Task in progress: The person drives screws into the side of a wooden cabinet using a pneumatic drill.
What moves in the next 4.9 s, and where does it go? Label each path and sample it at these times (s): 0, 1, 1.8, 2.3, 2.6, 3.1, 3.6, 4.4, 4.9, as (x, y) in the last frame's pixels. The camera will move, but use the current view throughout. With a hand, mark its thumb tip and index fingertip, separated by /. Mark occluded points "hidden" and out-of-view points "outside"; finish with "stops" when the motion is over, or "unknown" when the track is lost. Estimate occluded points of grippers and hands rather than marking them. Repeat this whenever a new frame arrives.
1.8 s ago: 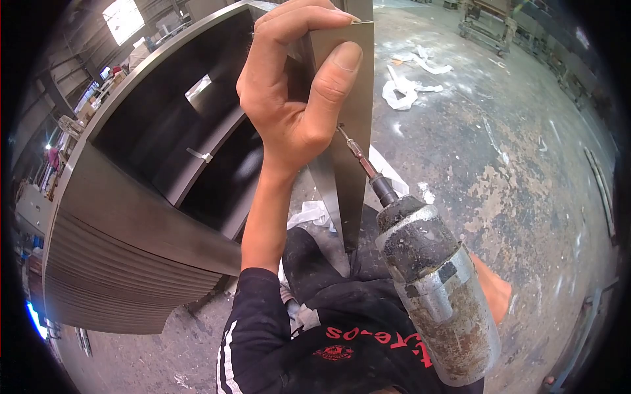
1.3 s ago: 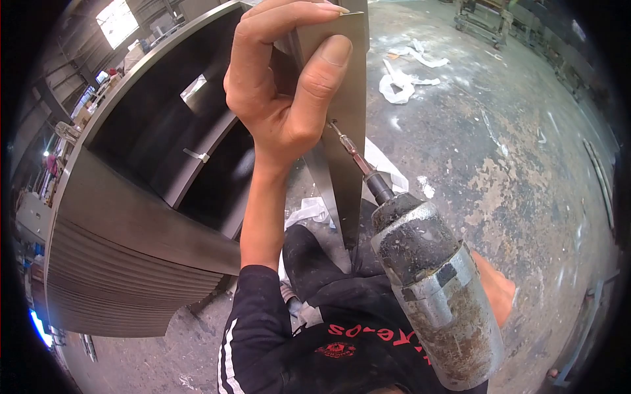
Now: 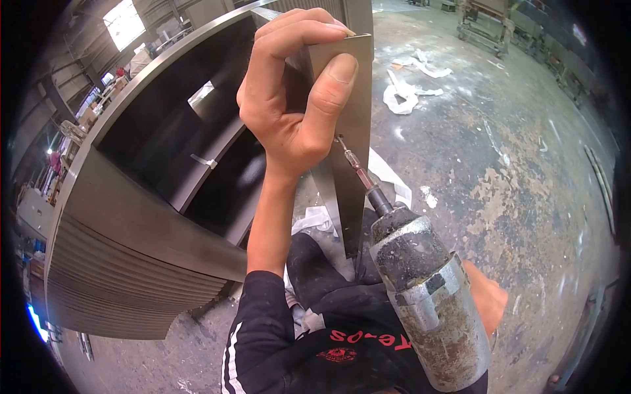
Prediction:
silver pneumatic drill: (427, 291) (422, 271) (441, 274) (448, 289) (448, 285) (448, 287) (423, 295) (415, 293) (410, 288)
dark cabinet door: (343, 163) (323, 163) (326, 168) (317, 174) (317, 175) (315, 176) (336, 168) (334, 171) (330, 171)
small metal screw: (341, 143) (358, 131) (349, 139) (355, 139) (356, 139) (353, 144) (345, 142) (342, 142) (340, 140)
right hand: (420, 296)/(430, 273) (415, 289)/(432, 261) (432, 281)/(449, 251) (421, 282)/(436, 253) (421, 285)/(435, 258) (420, 290)/(431, 265) (425, 298)/(436, 275) (421, 292)/(431, 268) (411, 294)/(426, 267)

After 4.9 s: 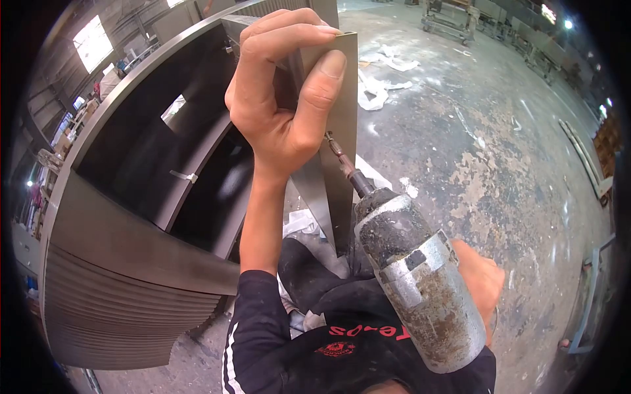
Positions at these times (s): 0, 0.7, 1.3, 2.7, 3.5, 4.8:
silver pneumatic drill: (416, 271) (414, 265) (412, 264) (402, 262) (404, 263) (425, 281)
dark cabinet door: (327, 165) (333, 164) (331, 157) (334, 164) (331, 170) (386, 73)
left hand: (324, 59)/(312, 27) (326, 57)/(318, 29) (339, 58)/(288, 9) (327, 54)/(326, 24) (326, 58)/(327, 29) (314, 70)/(319, 28)
right hand: (417, 276)/(427, 248) (414, 272)/(430, 251) (410, 271)/(424, 251) (401, 287)/(414, 237) (400, 291)/(415, 238) (422, 281)/(425, 283)

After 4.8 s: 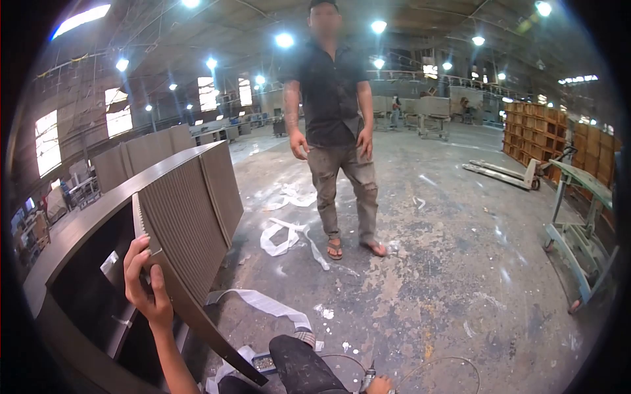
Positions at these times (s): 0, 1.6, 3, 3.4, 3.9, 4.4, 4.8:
dark cabinet door: (182, 261) (198, 336) (204, 311) (211, 306) (229, 315) (235, 352) (235, 352)
left hand: (151, 268)/(145, 250) (158, 281)/(152, 274) unknown
right hand: (364, 382)/(370, 382) (265, 365)/(262, 370) (254, 363)/(252, 367) (254, 364)/(255, 371) (256, 365)/(259, 376) (256, 332)/(253, 328) (267, 359)/(269, 358)

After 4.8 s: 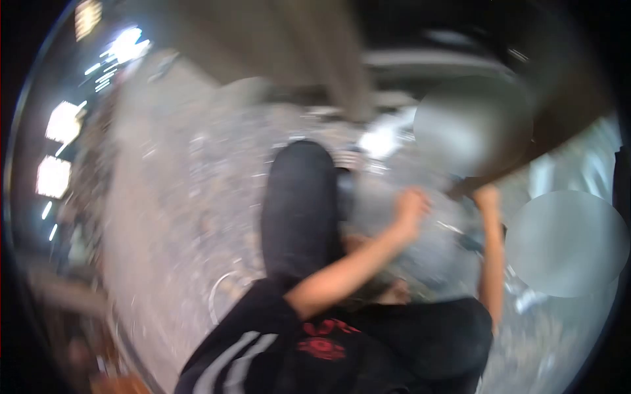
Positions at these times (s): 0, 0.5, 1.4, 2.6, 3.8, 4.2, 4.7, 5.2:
silver pneumatic drill: hidden hidden hidden (423, 320) (432, 322) (390, 258) (397, 262) (402, 263)
small metal screw: hidden hidden hidden hidden hidden (419, 207) (428, 216) (435, 220)
left hand: (419, 194)/(426, 199) (423, 213)/(423, 214) (434, 252)/(427, 261) (401, 183)/(403, 192) (445, 230)/(437, 237) (427, 201)/(419, 207) (439, 211)/(430, 218) (437, 215)/(439, 225)
right hand: (474, 185)/(475, 188) (473, 184)/(477, 178) (440, 249)/(444, 244) (390, 284)/(404, 285) (421, 335)/(440, 324) (398, 284)/(405, 257) (400, 288)/(412, 262) (404, 287)/(417, 263)

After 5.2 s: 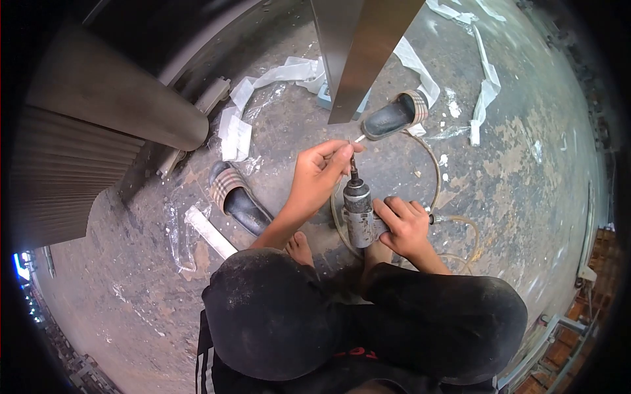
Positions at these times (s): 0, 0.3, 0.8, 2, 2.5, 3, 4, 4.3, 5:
silver pneumatic drill: (361, 215) (365, 212) (372, 212) (372, 200) (367, 203) (379, 213) (367, 208) stops
dark cabinet door: (357, 39) (357, 39) (364, 25) outside outside (369, 7) (369, 29) stops
small metal screw: (352, 152) (360, 143) (376, 138) (370, 141) (366, 136) (381, 126) (353, 119) (353, 116) (351, 113)
left hand: (349, 147)/(359, 153) (311, 119)/(334, 118) (324, 115)/(347, 126) (326, 116)/(338, 118) (329, 118)/(339, 117) (328, 115)/(340, 118) (329, 118)/(340, 124) (331, 118)/(341, 126) (329, 117)/(343, 120)
right hand: (385, 230)/(374, 202) (388, 227)/(378, 199) (393, 228)/(386, 200) (391, 236)/(384, 202) (386, 225)/(383, 196) (398, 228)/(391, 198) (393, 223)/(378, 194) stops

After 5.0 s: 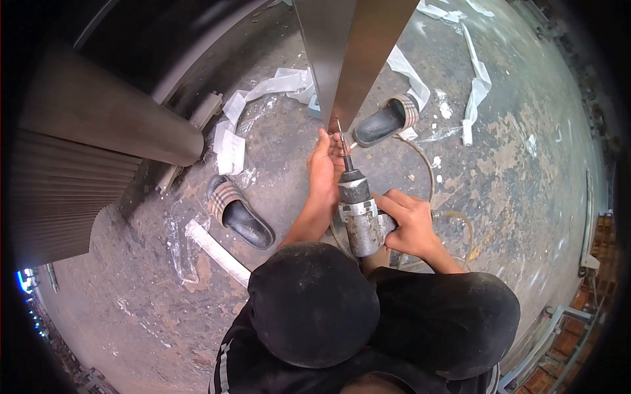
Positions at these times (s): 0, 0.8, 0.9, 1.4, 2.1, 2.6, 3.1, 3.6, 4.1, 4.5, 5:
dark cabinet door: (347, 44) (359, 49) (358, 50) (358, 52) (353, 55) (353, 57) (351, 57) (352, 59) stops

